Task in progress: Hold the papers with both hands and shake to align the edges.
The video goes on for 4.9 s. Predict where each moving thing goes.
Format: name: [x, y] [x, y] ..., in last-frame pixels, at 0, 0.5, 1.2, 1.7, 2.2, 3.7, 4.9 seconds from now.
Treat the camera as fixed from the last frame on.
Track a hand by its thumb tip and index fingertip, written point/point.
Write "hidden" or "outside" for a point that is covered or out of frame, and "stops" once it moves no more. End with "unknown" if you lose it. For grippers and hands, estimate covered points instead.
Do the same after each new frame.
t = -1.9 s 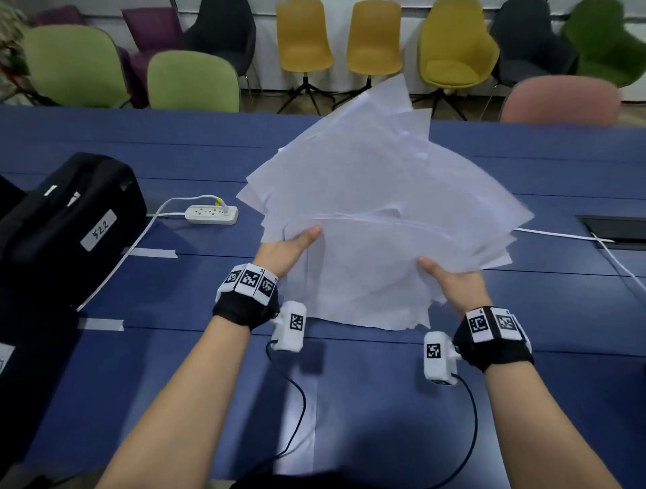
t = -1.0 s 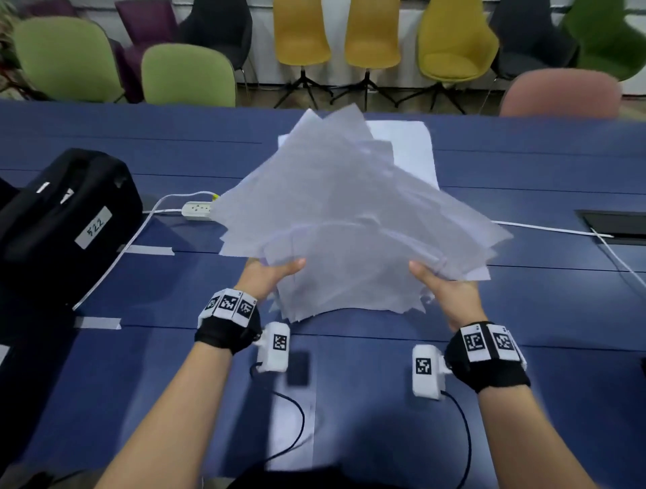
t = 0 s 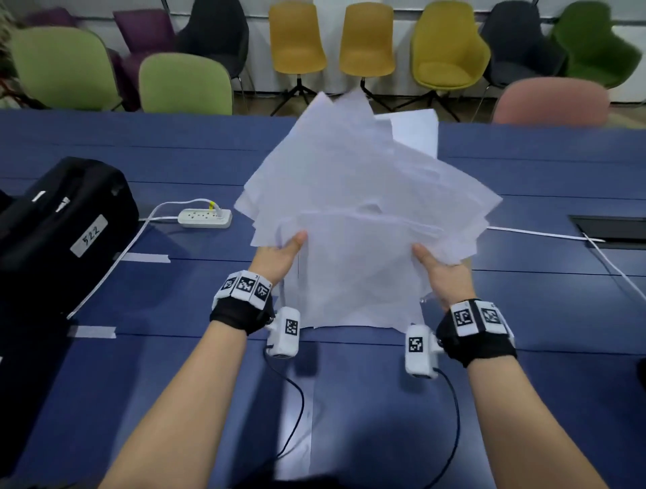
stack of white paper sheets: [361, 212] [356, 229] [384, 187] [361, 216] [361, 205] [364, 216] [362, 222]
left hand: [307, 226]/[304, 250] [296, 245]/[276, 248] [316, 233]/[302, 217] [305, 226]/[280, 201] [305, 201]/[290, 179] [314, 261]/[306, 246] [315, 258]/[293, 250]
right hand: [417, 244]/[432, 240] [419, 267]/[430, 251] [426, 245]/[429, 250] [421, 256]/[434, 240] [414, 246]/[428, 230] [405, 271]/[415, 260] [467, 245]/[475, 242]

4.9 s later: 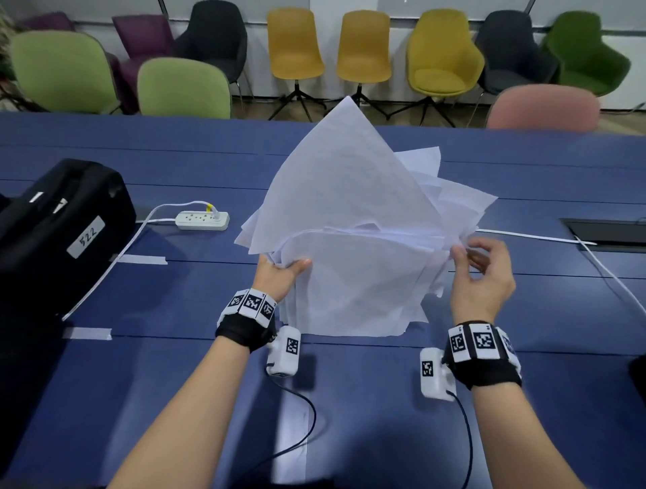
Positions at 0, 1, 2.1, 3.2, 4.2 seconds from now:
stack of white paper sheets: [358, 224] [363, 240] [376, 242] [364, 249] [360, 263]
left hand: [311, 259]/[290, 251] [311, 261]/[299, 257] [306, 292]/[296, 281] [319, 267]/[310, 244] [314, 250]/[306, 230]
right hand: [460, 246]/[468, 242] [410, 299]/[436, 240] [408, 279]/[421, 272] [403, 272]/[418, 273] [401, 245]/[408, 232]

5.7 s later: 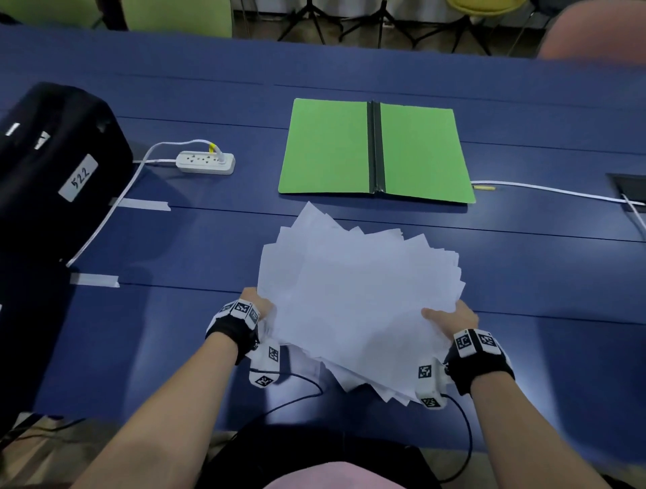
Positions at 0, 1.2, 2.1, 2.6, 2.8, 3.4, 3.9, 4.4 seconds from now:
stack of white paper sheets: [360, 305] [362, 315] [380, 224] [380, 192] [375, 240] [383, 241] [386, 248] [376, 233]
left hand: [266, 306]/[270, 307] [277, 322]/[269, 318] [280, 255]/[269, 233] [285, 229]/[276, 219] [286, 261]/[283, 239] [302, 257]/[300, 209] [297, 252]/[299, 231] [305, 246]/[297, 231]
right hand: [425, 311]/[443, 307] [433, 324]/[439, 316] [457, 265]/[467, 257] [451, 240]/[464, 229] [436, 270]/[440, 256] [437, 258]/[440, 244] [455, 259]/[453, 241] [434, 245]/[442, 230]

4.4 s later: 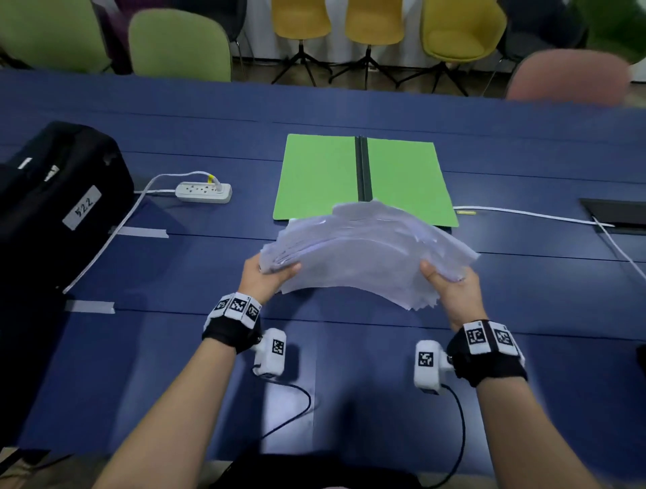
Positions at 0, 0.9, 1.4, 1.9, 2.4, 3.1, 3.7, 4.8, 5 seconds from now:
stack of white paper sheets: [365, 254] [351, 255] [352, 262] [347, 274] [366, 264] [363, 261] [362, 265] [353, 266] [353, 272]
left hand: [298, 268]/[291, 253] [300, 254]/[296, 244] [287, 260]/[285, 250] [273, 266]/[272, 253] [293, 270]/[285, 260] [304, 197]/[266, 214] [281, 204]/[278, 220] [295, 273]/[289, 263] [295, 270]/[288, 256]
right hand: [419, 264]/[426, 250] [322, 222]/[320, 222] [426, 254]/[429, 257] [411, 292]/[413, 282] [412, 280]/[422, 270] [408, 291]/[414, 269] [409, 287]/[415, 269] [417, 273]/[427, 267] [418, 250]/[431, 248]

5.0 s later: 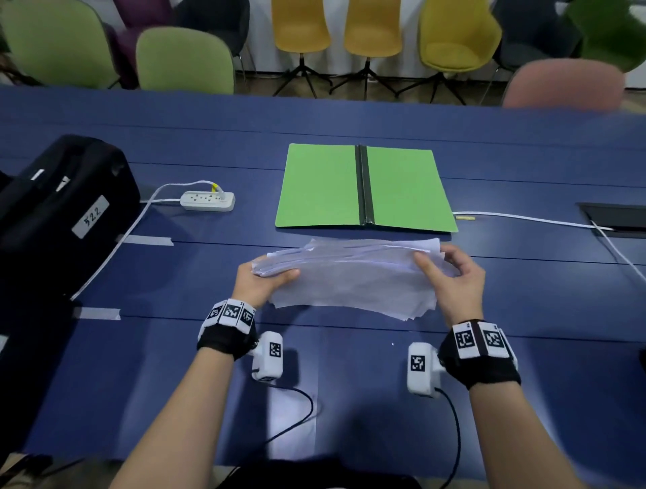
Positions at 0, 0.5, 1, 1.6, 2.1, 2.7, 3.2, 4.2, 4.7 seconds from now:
left hand: [297, 274]/[290, 261] [298, 267]/[291, 254] [299, 266]/[292, 256] [299, 268]/[292, 256] [294, 266]/[289, 257] [281, 271]/[280, 256] [273, 273]/[276, 263] [317, 230]/[277, 220] [312, 236]/[291, 224]
right hand: [416, 253]/[429, 251] [427, 239]/[432, 241] [413, 248]/[416, 244] [423, 243]/[427, 239] [415, 268]/[448, 229] [407, 284]/[425, 257] [409, 299]/[410, 270] [408, 283]/[416, 274] [408, 285]/[416, 274]

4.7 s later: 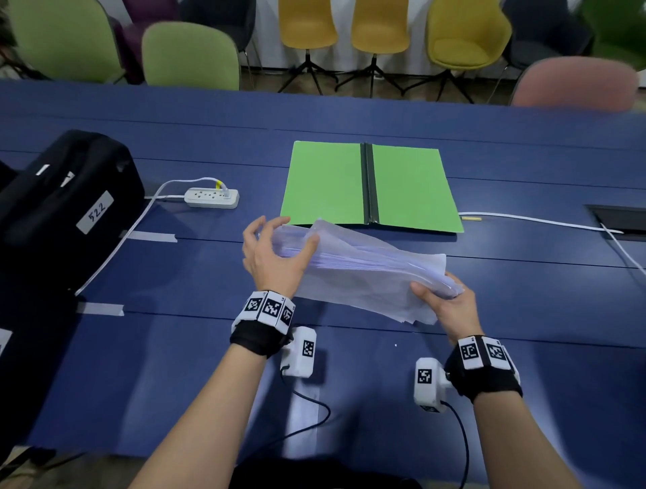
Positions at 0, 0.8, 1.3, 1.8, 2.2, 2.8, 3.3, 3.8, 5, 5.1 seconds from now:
left hand: [317, 236]/[295, 223] [293, 227]/[275, 218] [295, 223]/[280, 219] [277, 224]/[278, 224] [275, 219]/[270, 223] [292, 265]/[275, 230] [284, 253]/[293, 259] [301, 278]/[296, 267] [298, 241]/[273, 238] [295, 236]/[275, 240]
right hand: [412, 287]/[422, 276] [413, 285]/[419, 271] [413, 286]/[418, 271] [413, 289]/[418, 275] [413, 289]/[418, 273] [425, 265]/[428, 269] [447, 255]/[445, 255] [423, 273]/[426, 264] [408, 292]/[412, 277] [408, 290]/[411, 277]

